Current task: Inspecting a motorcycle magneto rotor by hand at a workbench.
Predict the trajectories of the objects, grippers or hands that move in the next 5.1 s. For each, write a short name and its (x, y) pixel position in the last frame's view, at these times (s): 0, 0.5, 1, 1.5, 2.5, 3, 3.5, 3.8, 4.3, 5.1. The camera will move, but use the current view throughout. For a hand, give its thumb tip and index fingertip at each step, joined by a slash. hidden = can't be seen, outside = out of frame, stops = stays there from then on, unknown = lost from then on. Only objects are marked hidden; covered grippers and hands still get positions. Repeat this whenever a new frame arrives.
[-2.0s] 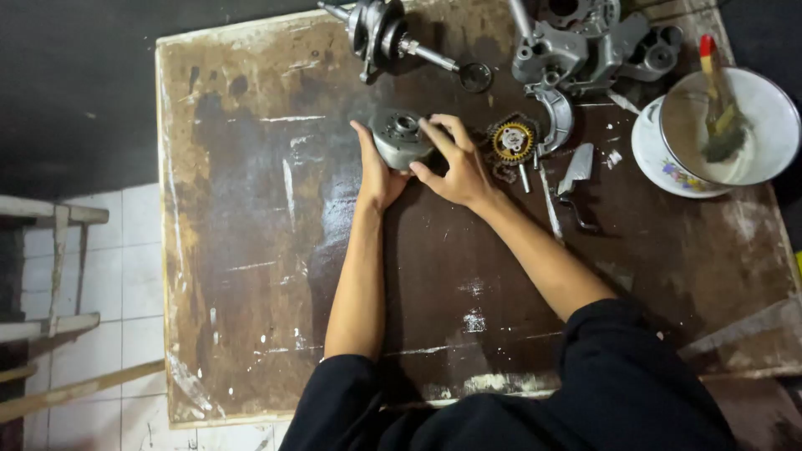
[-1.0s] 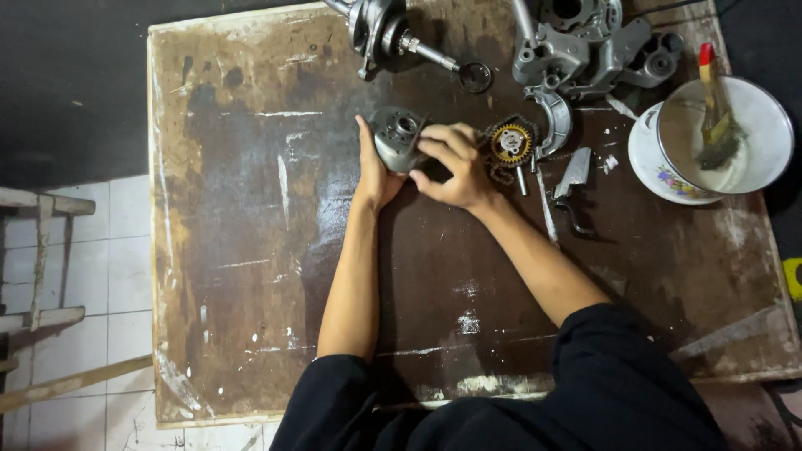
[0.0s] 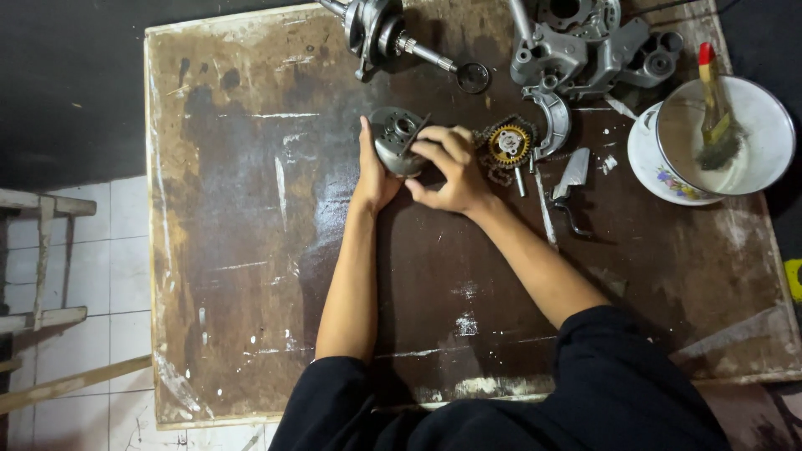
small dark piece of sandpaper: (415, 138) (418, 134) (433, 119) (437, 103) (430, 111) (415, 125) (420, 121) (427, 114) (418, 125) (431, 105)
left hand: (358, 121)/(409, 122) (359, 121)/(406, 119) (363, 116)/(413, 118) (362, 107)/(410, 108) (355, 106)/(407, 104) stops
right hand: (411, 181)/(417, 146) (413, 182)/(422, 143) (416, 170)/(426, 132) (426, 158)/(429, 116) (420, 153)/(425, 123) (414, 167)/(417, 135) (416, 161)/(423, 131) (415, 160)/(426, 125) (417, 168)/(420, 140) (411, 160)/(423, 119)

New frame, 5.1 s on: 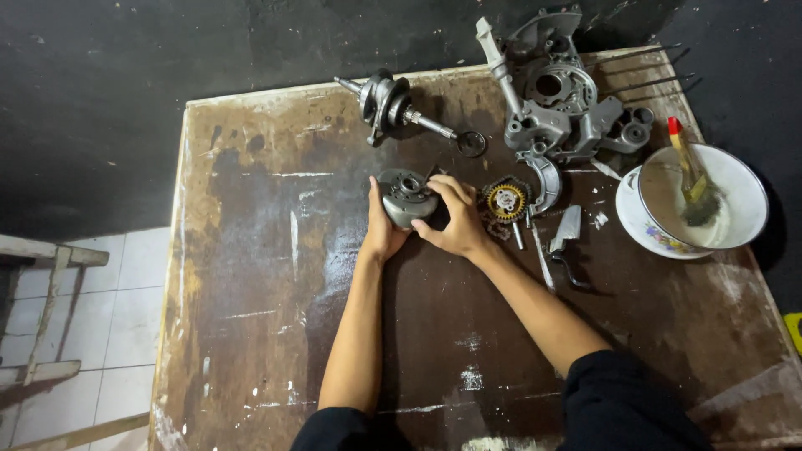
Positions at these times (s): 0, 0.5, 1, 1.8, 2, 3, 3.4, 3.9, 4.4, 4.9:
small dark piece of sandpaper: (432, 179) (430, 173) (422, 187) (424, 185) (424, 188) (412, 199) (415, 199) (417, 198) (422, 191) (425, 186)
left hand: (370, 180)/(410, 179) (368, 178)/(416, 180) (366, 178)/(415, 180) (368, 187)/(414, 184) (391, 190)/(417, 190) (379, 185)/(422, 184) (383, 188)/(423, 189) (376, 189)/(415, 181) stops
right hand: (416, 223)/(426, 190) (436, 204)/(430, 181) (435, 200)/(431, 194) (412, 223)/(424, 190) (417, 217)/(427, 192) (420, 227)/(423, 196) stops

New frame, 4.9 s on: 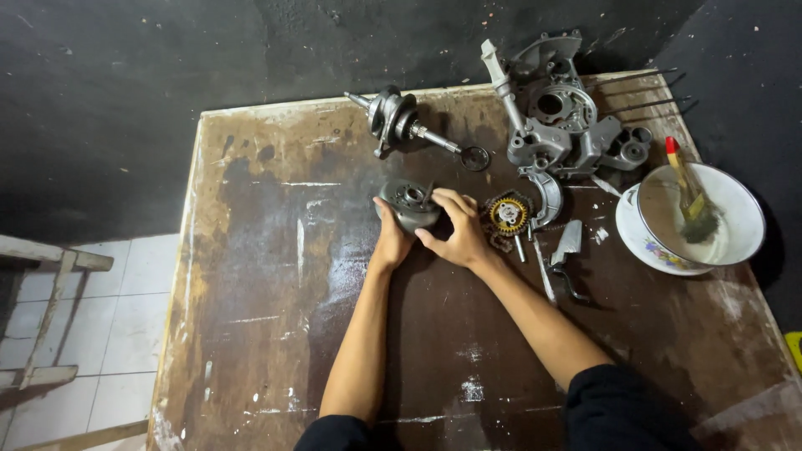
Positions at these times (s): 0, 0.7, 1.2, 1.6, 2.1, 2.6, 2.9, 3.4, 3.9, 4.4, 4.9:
small dark piece of sandpaper: (429, 195) (426, 197) (422, 199) (428, 197) (425, 203) (430, 196) (430, 199) (425, 206) (419, 212) (427, 200) (432, 193)
left hand: (376, 199)/(415, 191) (372, 199)/(413, 190) (399, 202)/(420, 200) (377, 200)/(418, 193) (375, 200)/(412, 191) (373, 206)/(418, 201) (409, 211)/(423, 204) (374, 209)/(405, 195) (366, 205)/(407, 193) (367, 204)/(406, 194) (428, 227)/(430, 218)

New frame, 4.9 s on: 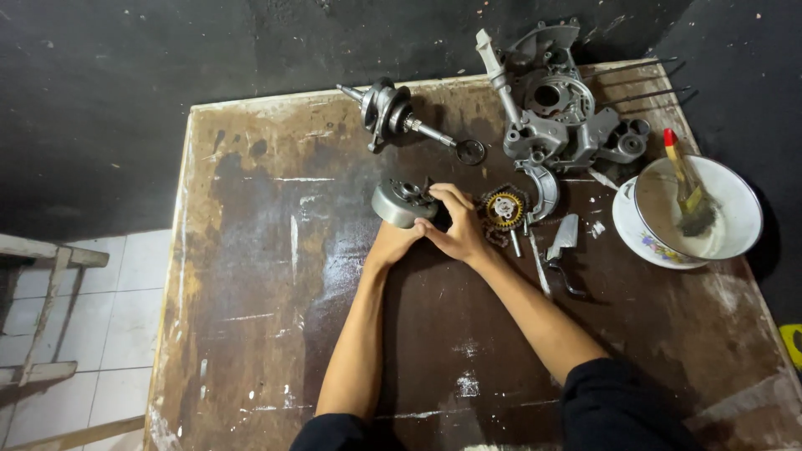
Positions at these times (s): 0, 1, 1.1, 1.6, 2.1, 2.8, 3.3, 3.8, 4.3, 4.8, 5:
small dark piece of sandpaper: (427, 188) (424, 196) (416, 202) (422, 196) (411, 208) (421, 194) (412, 201) (407, 210) (421, 194) stops
left hand: (423, 223)/(426, 214) (378, 209)/(415, 199) (375, 207)/(412, 195) (369, 200)/(401, 186) (372, 194)/(412, 187) (369, 192)/(414, 188) (367, 192)/(413, 188) (371, 193)/(414, 195) (367, 192)/(412, 186) (388, 197)/(412, 192) (400, 202)/(412, 194)

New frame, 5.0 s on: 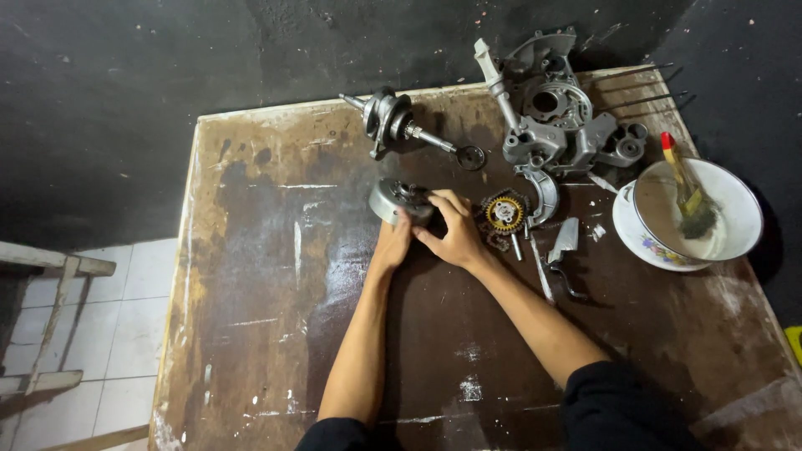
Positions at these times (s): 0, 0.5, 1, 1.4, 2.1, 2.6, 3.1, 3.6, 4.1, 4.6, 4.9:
small dark piece of sandpaper: (424, 198) (418, 203) (415, 202) (422, 200) (418, 203) (421, 203) (408, 215) (412, 210) (424, 200) (413, 211) (423, 200)
left hand: (400, 206)/(413, 199) (369, 202)/(412, 194) (370, 201)/(413, 194) (371, 201)/(415, 198) (372, 199)/(416, 196) (366, 200)/(415, 193) (363, 200)/(412, 194) (383, 208)/(418, 202) (375, 205)/(414, 196) stops
right hand: (415, 228)/(425, 195) (415, 235)/(424, 202) (413, 237)/(421, 203) (413, 235)/(424, 201) (415, 236)/(424, 201) (416, 236)/(422, 207) (412, 238)/(417, 211) (415, 231)/(423, 207) (415, 232)/(422, 202) (414, 237)/(420, 207) (413, 227)/(428, 201)

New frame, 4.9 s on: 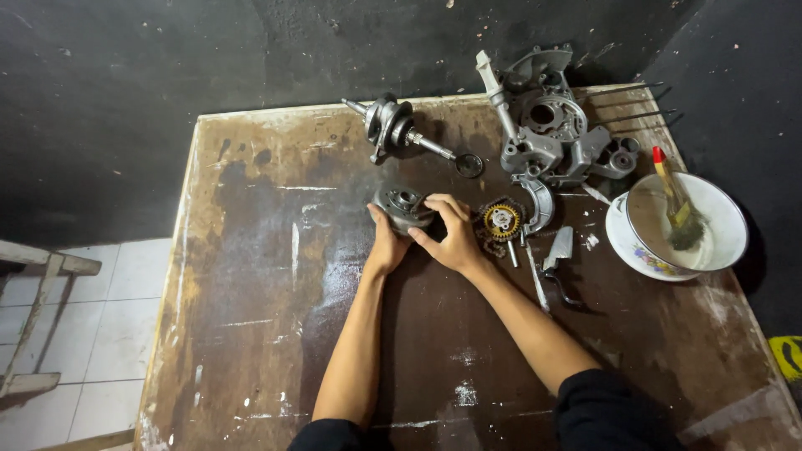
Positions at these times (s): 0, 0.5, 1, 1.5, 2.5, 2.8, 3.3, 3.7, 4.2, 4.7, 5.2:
small dark piece of sandpaper: (422, 204) (423, 203) (413, 217) (418, 210) (416, 215) (418, 213) (425, 208) (412, 221) (423, 209) (425, 209) (412, 221)
left hand: (370, 206)/(409, 198) (378, 209)/(416, 206) (379, 207)/(418, 207) (377, 208)/(410, 199) (374, 207)/(408, 197) (375, 206)/(405, 196) (378, 209)/(415, 205) (374, 207)/(407, 203) (371, 207)/(405, 196) (409, 213)/(420, 214) (382, 211)/(416, 209)

